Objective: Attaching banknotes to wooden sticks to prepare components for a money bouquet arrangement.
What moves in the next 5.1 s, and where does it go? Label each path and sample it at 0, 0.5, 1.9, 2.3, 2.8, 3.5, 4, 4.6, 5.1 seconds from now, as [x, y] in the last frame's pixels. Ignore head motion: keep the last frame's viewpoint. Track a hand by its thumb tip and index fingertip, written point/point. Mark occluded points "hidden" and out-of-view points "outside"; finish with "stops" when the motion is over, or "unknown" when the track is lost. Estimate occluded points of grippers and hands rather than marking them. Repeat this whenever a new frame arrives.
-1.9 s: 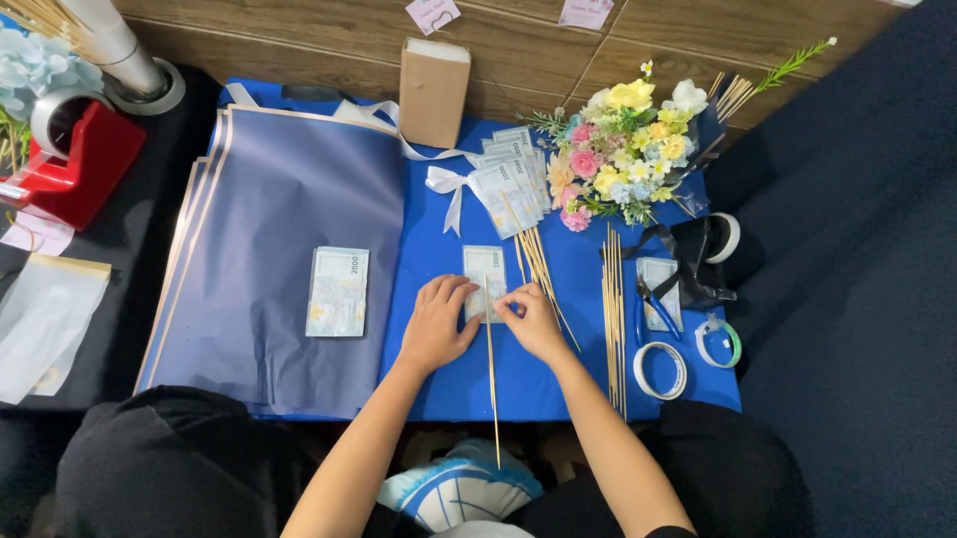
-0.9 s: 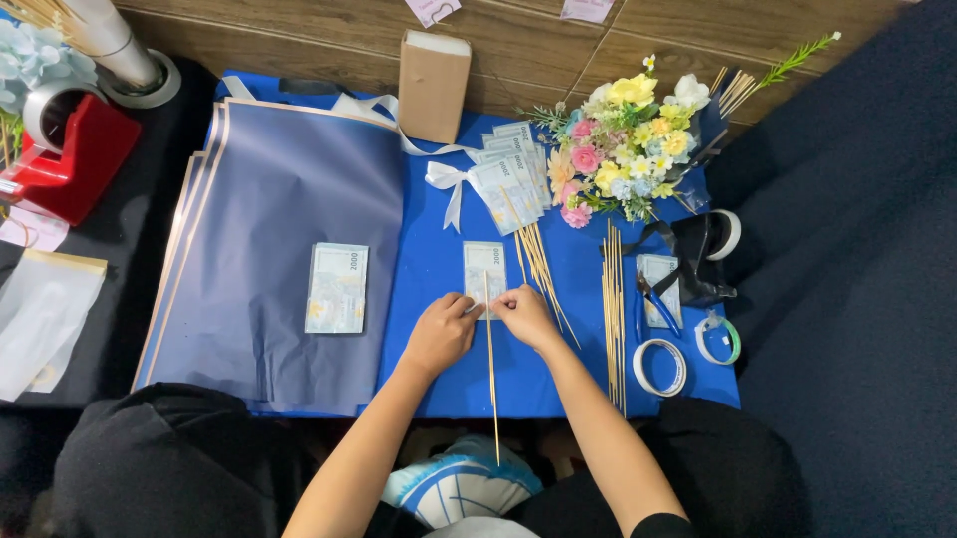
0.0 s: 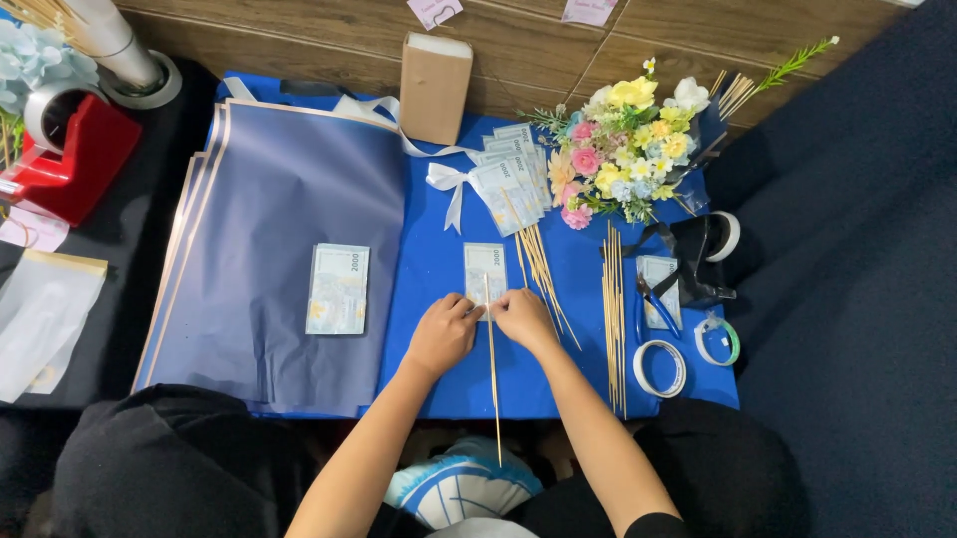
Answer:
pale blue banknote: [486, 279] [486, 280] [485, 279] [477, 279] [510, 229] [513, 196] stops
thin wooden stick: [493, 369] [496, 369] [493, 368] [495, 365] [530, 311] [533, 251] stops
pale blue banknote: [338, 290] [338, 290] [338, 290] [338, 290] [338, 290] [338, 290] [340, 282] [326, 290] [387, 274]
left hand: [471, 317]/[480, 313] [473, 318]/[480, 312] [471, 316]/[479, 312] [456, 306]/[463, 298] [449, 295]/[444, 278] [447, 295]/[447, 285] [347, 290]/[313, 269] [314, 297]/[291, 291] [374, 290]/[345, 257]
right hand: [490, 308]/[495, 313] [490, 307]/[495, 308] [503, 365]/[503, 343] [507, 420]/[508, 399] [545, 381]/[539, 351] [619, 332]/[620, 326] [619, 329]/[623, 326] [634, 337]/[636, 325] [610, 344]/[614, 319]

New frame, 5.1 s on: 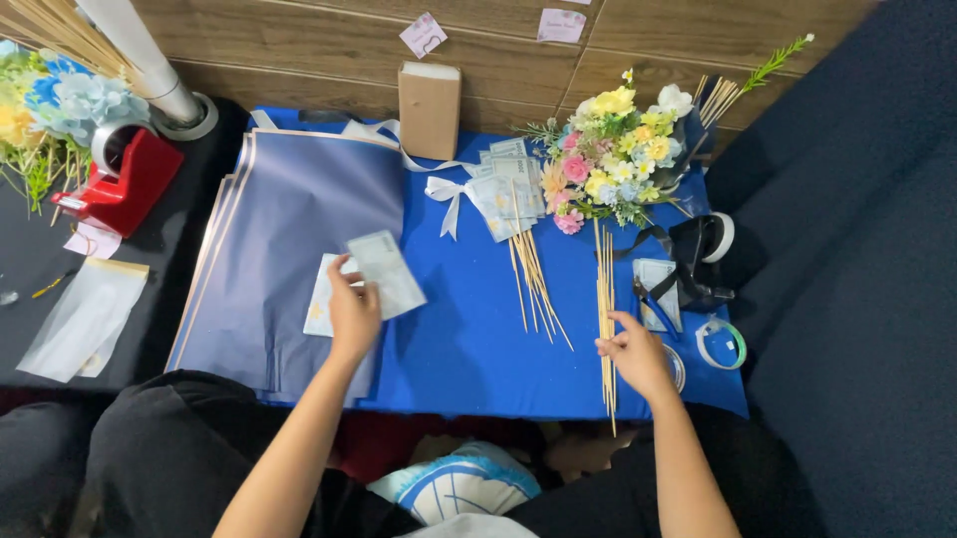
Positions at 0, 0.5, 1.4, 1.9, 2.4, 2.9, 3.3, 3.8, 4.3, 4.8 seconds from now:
pale blue banknote: [386, 275] [478, 281] [479, 274] stops
thin wooden stick: [607, 332] [516, 378] [499, 375] stops
left hand: [372, 289]/[346, 259] [469, 301]/[473, 283] [475, 301]/[481, 276] [475, 300]/[482, 276] [475, 302]/[482, 277] [475, 301]/[483, 276] [476, 301]/[483, 277] [476, 301]/[483, 276] [490, 314]/[483, 278] [496, 322]/[483, 276]
right hand: [600, 342]/[606, 318] [506, 382]/[504, 330] [490, 383]/[491, 338] [492, 381]/[492, 339] [489, 377]/[488, 339] stops

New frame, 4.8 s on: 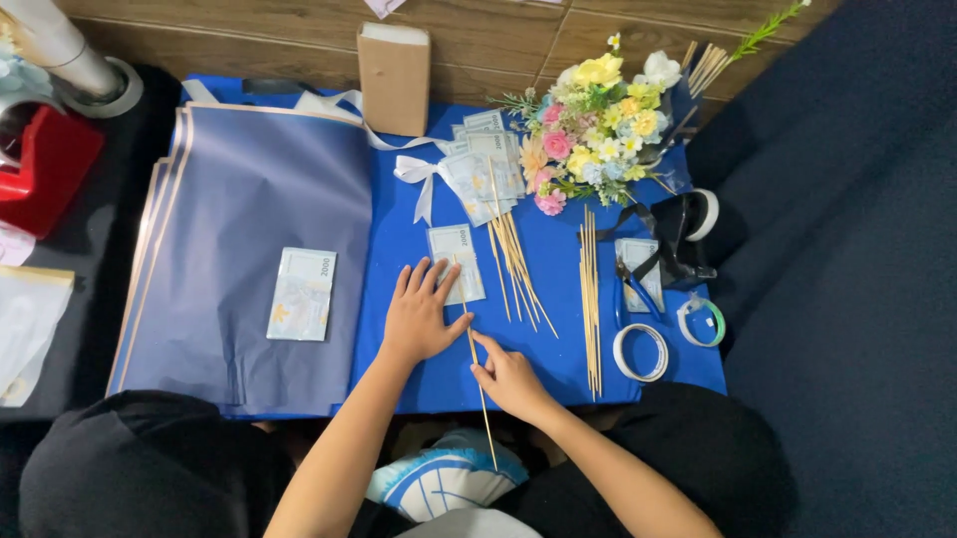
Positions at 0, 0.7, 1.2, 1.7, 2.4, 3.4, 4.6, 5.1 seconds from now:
right hand: [474, 369]/[470, 334] [715, 265]/[713, 259] [703, 263]/[702, 261] [712, 271]/[713, 267] [703, 283]/[705, 267] [701, 285]/[712, 261] [462, 271]/[457, 250] [459, 273]/[470, 251]

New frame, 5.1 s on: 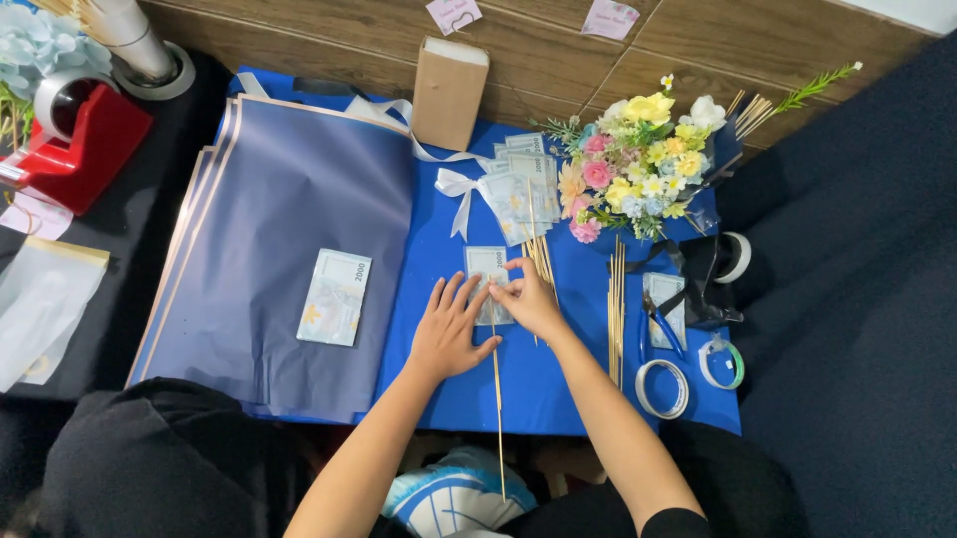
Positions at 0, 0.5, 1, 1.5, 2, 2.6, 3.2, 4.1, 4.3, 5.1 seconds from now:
right hand: [493, 291]/[505, 270] [508, 290]/[506, 294] [497, 292]/[497, 292] [501, 279]/[500, 279] [494, 279]/[496, 278] [488, 281]/[495, 282] [495, 278]/[509, 278] [646, 305]/[646, 297] [739, 312]/[744, 301] [744, 317]/[744, 315]

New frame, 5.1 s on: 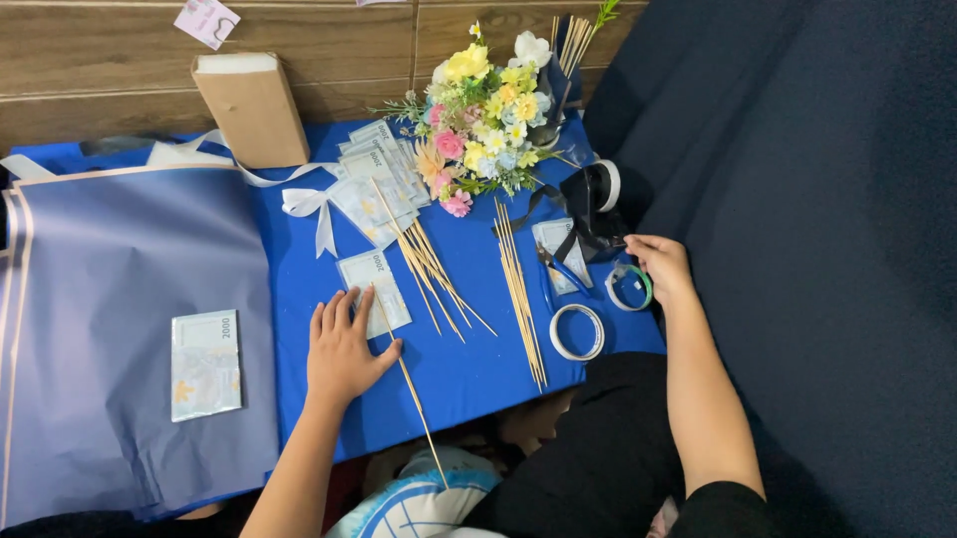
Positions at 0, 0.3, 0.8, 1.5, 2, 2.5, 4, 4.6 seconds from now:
left hand: [400, 342]/[370, 290] [400, 343]/[370, 291] [399, 342]/[370, 291] [398, 345]/[374, 298] [392, 344]/[370, 298] [390, 344]/[363, 292] [394, 346]/[357, 311] [393, 345]/[369, 320]
right hand: [627, 239]/[629, 235] [621, 247]/[622, 232] [618, 254]/[618, 236] [611, 251]/[613, 231] [411, 301]/[399, 276] [375, 303]/[385, 280] [394, 312]/[394, 312] [391, 316]/[392, 314]

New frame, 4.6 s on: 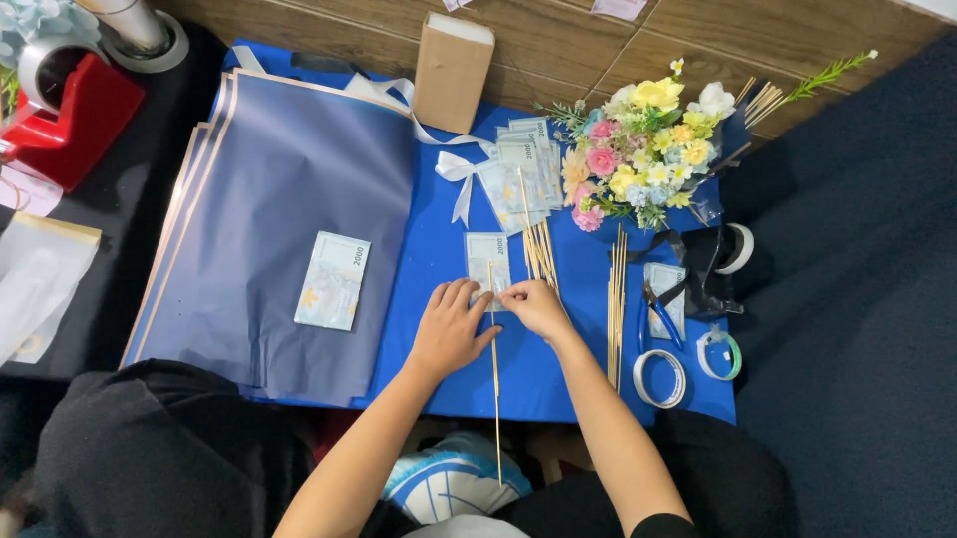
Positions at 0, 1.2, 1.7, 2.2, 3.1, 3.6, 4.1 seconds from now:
pale blue banknote: [489, 272] [490, 272] [460, 281] [523, 197] stops
thin wooden stick: [496, 374] [497, 376] [501, 380] [559, 277] stops
left hand: [499, 328]/[489, 297] [490, 319]/[488, 301] [451, 288]/[441, 261] [452, 290]/[442, 261] [349, 280]/[296, 263] [324, 283]/[302, 276] [298, 277]/[296, 278]
right hand: [499, 300]/[497, 299] [503, 314]/[510, 322] [511, 404]/[513, 403] [568, 299]/[573, 293] [614, 329]/[616, 327] [626, 335]/[630, 329] [624, 339]/[628, 335]

